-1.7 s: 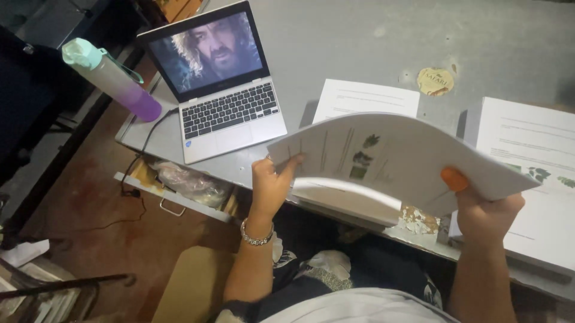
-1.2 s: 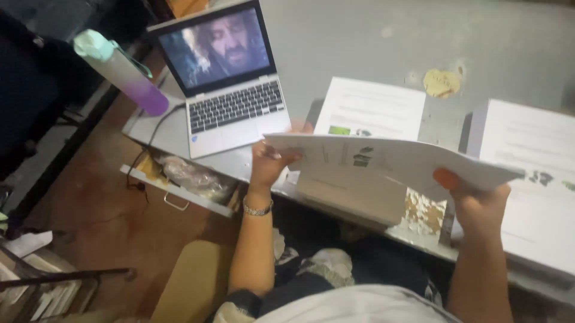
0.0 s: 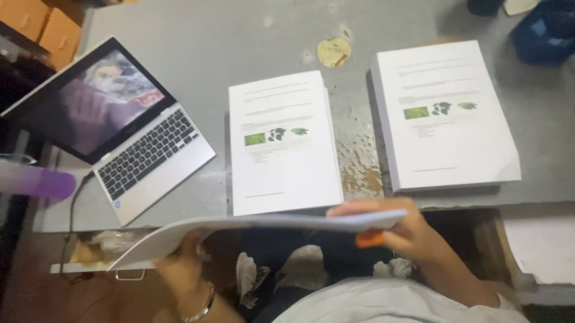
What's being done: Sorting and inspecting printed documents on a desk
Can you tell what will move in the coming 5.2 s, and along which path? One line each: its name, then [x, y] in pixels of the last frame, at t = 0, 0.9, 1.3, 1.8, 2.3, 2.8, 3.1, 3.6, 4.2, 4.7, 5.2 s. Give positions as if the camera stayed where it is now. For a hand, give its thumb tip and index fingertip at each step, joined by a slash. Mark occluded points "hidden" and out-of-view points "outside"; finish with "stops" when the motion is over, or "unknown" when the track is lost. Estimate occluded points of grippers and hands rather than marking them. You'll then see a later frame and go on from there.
bunch of printed sheets with leaf pictures: [261, 224] [506, 144] [469, 98] [442, 106] [440, 107] [439, 106] [438, 106] [439, 105] [440, 104] [435, 110] [435, 110]
bunch of printed sheets with leaf pictures: [282, 142] [282, 142] [282, 142] [282, 142] [282, 142] [282, 142] [282, 142] [282, 142] [282, 142] [282, 142] [272, 147]
left hand: [199, 225]/[178, 222] [313, 143]/[326, 117] [389, 163]/[384, 136] [389, 163]/[386, 133] [388, 164]/[386, 133] [412, 171]/[385, 132] [412, 170]/[385, 131] [412, 176]/[385, 131] [411, 175]/[389, 135] [386, 209]/[383, 183] [303, 220]/[280, 178]
right hand: [357, 235]/[340, 209] [566, 213]/[561, 233] [495, 160]/[496, 175] [473, 154]/[478, 150] [474, 158]/[477, 157] [468, 160]/[468, 160] [467, 161]/[466, 162] [466, 159]/[465, 169] [470, 159]/[460, 176] [446, 189]/[447, 177] [315, 196]/[308, 179]

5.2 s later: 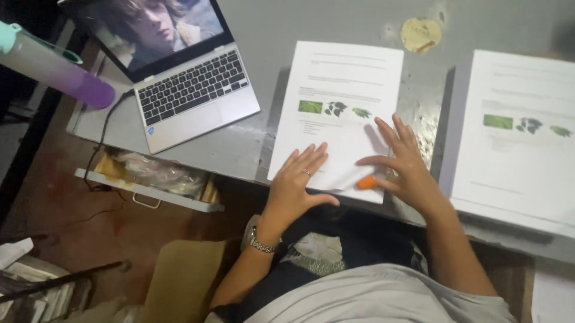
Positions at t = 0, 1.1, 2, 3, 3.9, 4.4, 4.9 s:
bunch of printed sheets with leaf pictures: [338, 118] [339, 117] [337, 116] [337, 115] [337, 114] [316, 107] [329, 215]
left hand: [341, 204]/[331, 153] [334, 190]/[327, 152] [343, 190]/[327, 151] [340, 188]/[326, 150] [321, 175]/[328, 150] [321, 196]/[324, 162] [236, 200]/[236, 185]
right hand: [361, 183]/[359, 163] [361, 168]/[368, 162] [356, 174]/[363, 159] [352, 174]/[365, 151] [358, 184]/[365, 146] [351, 183]/[345, 177] [427, 230]/[410, 215]

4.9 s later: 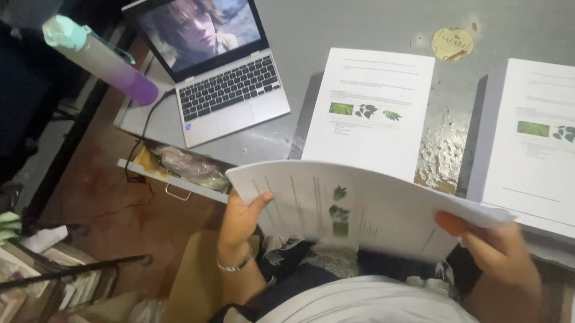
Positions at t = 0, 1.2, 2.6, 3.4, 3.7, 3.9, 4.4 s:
bunch of printed sheets with leaf pictures: [359, 208] [353, 164] outside [574, 142] [574, 141] [570, 144] [570, 144]
left hand: [269, 190]/[269, 176] [292, 156]/[278, 146] [472, 173]/[487, 151] [483, 181]/[491, 155] [484, 181]/[491, 155] [485, 181]/[488, 152] [460, 203]/[473, 183]
right hand: [458, 231]/[440, 216] [434, 189]/[449, 156] outside outside outside outside [542, 216]/[556, 203]

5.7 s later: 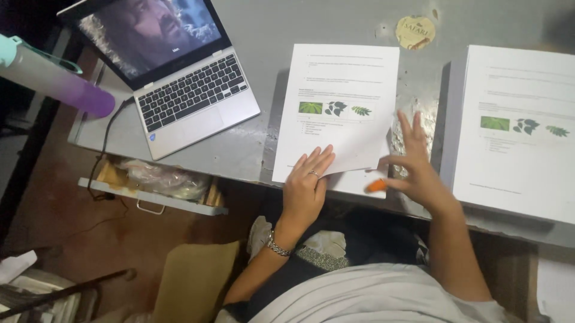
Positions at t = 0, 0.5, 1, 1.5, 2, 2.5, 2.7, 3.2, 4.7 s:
left hand: [319, 177]/[333, 154] [321, 172]/[335, 154] [327, 170]/[332, 151] [321, 171]/[333, 153] [320, 172]/[333, 154] [326, 177]/[333, 150] [317, 173]/[333, 151] [322, 171]/[332, 151] [336, 189]/[331, 153]
right hand: [372, 186]/[373, 173] [375, 201]/[380, 175] [377, 189]/[384, 163] [375, 190]/[371, 163] [373, 179]/[382, 156] [364, 172]/[372, 152] [374, 192]/[379, 164] [379, 192]/[373, 162] [335, 184]/[326, 172]

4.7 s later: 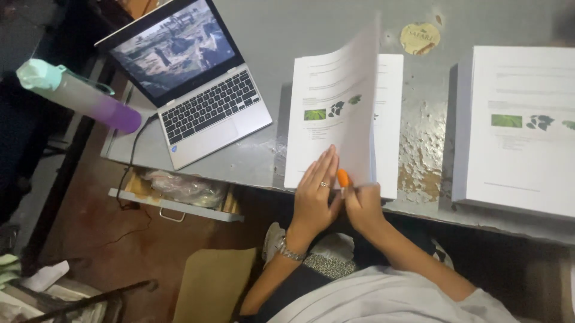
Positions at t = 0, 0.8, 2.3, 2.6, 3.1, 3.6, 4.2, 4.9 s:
bunch of printed sheets with leaf pictures: [337, 117] [362, 141] [528, 196] outside [547, 115] [541, 117] [536, 118] [531, 119]
left hand: [345, 191]/[338, 156] [275, 182]/[271, 190] [401, 145]/[403, 113] [477, 166]/[474, 133] [463, 174]/[467, 144] [462, 172]/[465, 143] [461, 174]/[468, 147] [462, 174]/[462, 144]
right hand: [345, 188]/[336, 176] [430, 187]/[448, 166] outside outside outside [574, 191]/[574, 192] [573, 189]/outside outside

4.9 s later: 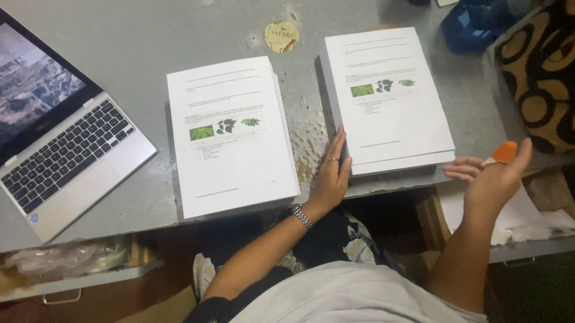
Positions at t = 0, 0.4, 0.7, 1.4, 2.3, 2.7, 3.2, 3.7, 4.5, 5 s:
left hand: [350, 158]/[343, 132] [280, 189]/[277, 166] [275, 209]/[249, 169] [260, 201]/[243, 169] [236, 191]/[239, 166] [242, 193]/[237, 165] [256, 197]/[238, 166] [242, 193]/[239, 166] [239, 189]/[240, 167] [236, 187]/[239, 166]
right hand: [502, 159]/[528, 141] [337, 194]/[336, 170] [284, 196]/[272, 176] [266, 185]/[271, 163] [294, 203]/[288, 174] [266, 191]/[269, 158] [267, 175]/[271, 164] [276, 192]/[277, 173] [285, 188]/[273, 169] [278, 196]/[269, 171]

